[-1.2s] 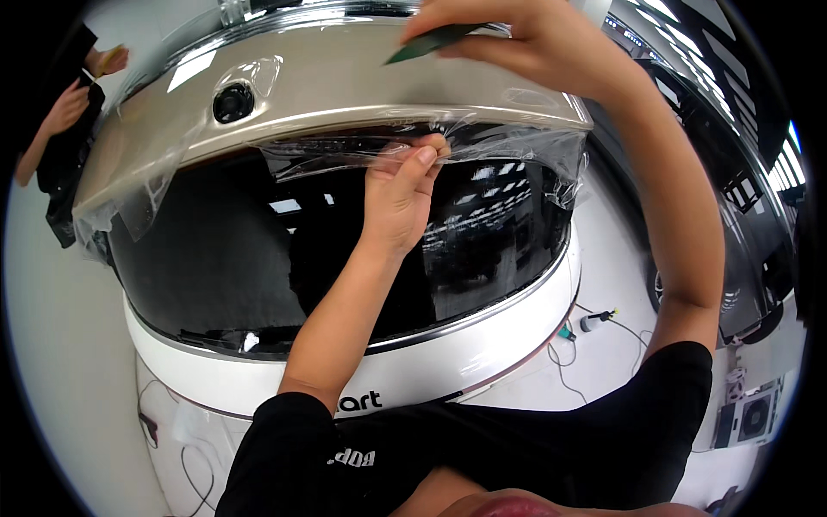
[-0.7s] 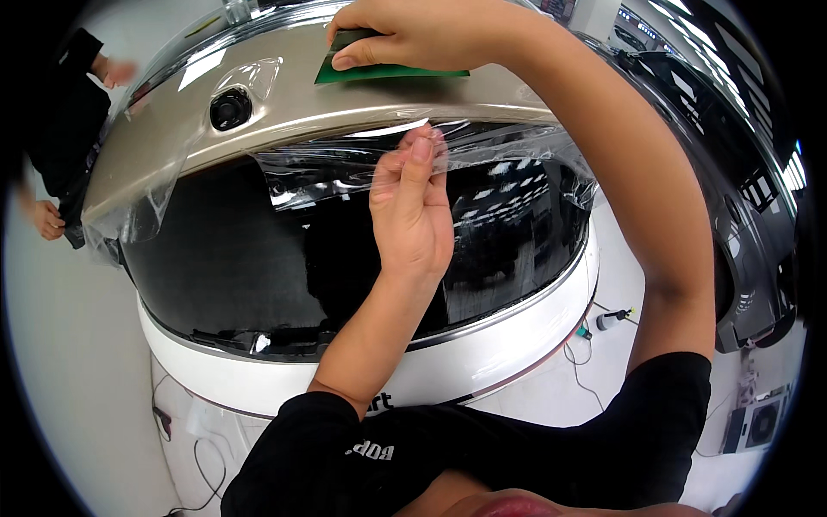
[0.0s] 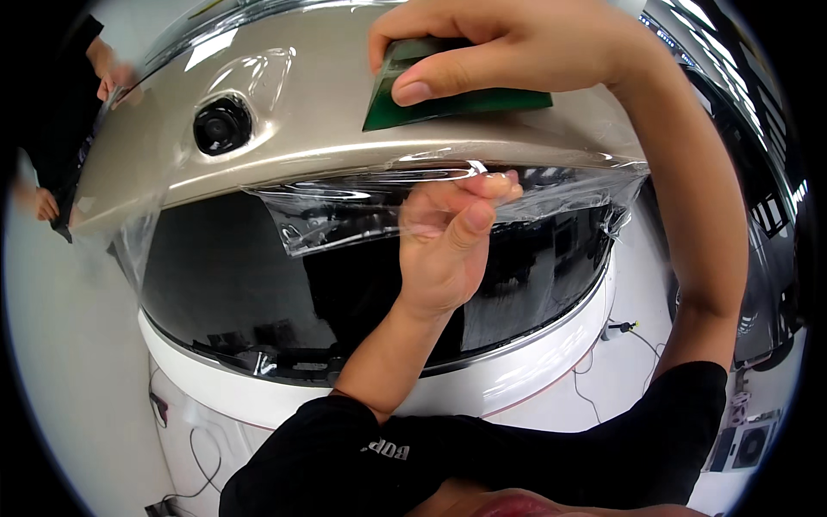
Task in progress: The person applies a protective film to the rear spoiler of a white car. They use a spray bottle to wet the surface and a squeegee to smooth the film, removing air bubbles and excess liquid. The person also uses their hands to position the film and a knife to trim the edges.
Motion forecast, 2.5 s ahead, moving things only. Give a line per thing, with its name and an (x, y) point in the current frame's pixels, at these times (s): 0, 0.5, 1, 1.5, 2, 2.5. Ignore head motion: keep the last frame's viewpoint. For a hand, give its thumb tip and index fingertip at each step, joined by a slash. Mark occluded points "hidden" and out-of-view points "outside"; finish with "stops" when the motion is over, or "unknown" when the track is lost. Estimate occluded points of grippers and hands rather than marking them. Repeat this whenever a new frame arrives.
green squeegee: (446, 90) (496, 135) (342, 110) (546, 156) (592, 79) (434, 116)
clear protective film: (394, 185) (386, 187) (394, 180) (395, 164) (430, 167) (415, 188)
left hand: (477, 218)/(477, 208) (463, 212)/(468, 203) (479, 190)/(485, 183) (472, 159)/(484, 151) (524, 167)/(516, 144) (484, 198)/(483, 183)
right hand: (412, 104)/(429, 89) (479, 152)/(490, 121) (362, 125)/(345, 81) (572, 159)/(536, 132) (592, 121)/(550, 72) (445, 147)/(444, 104)

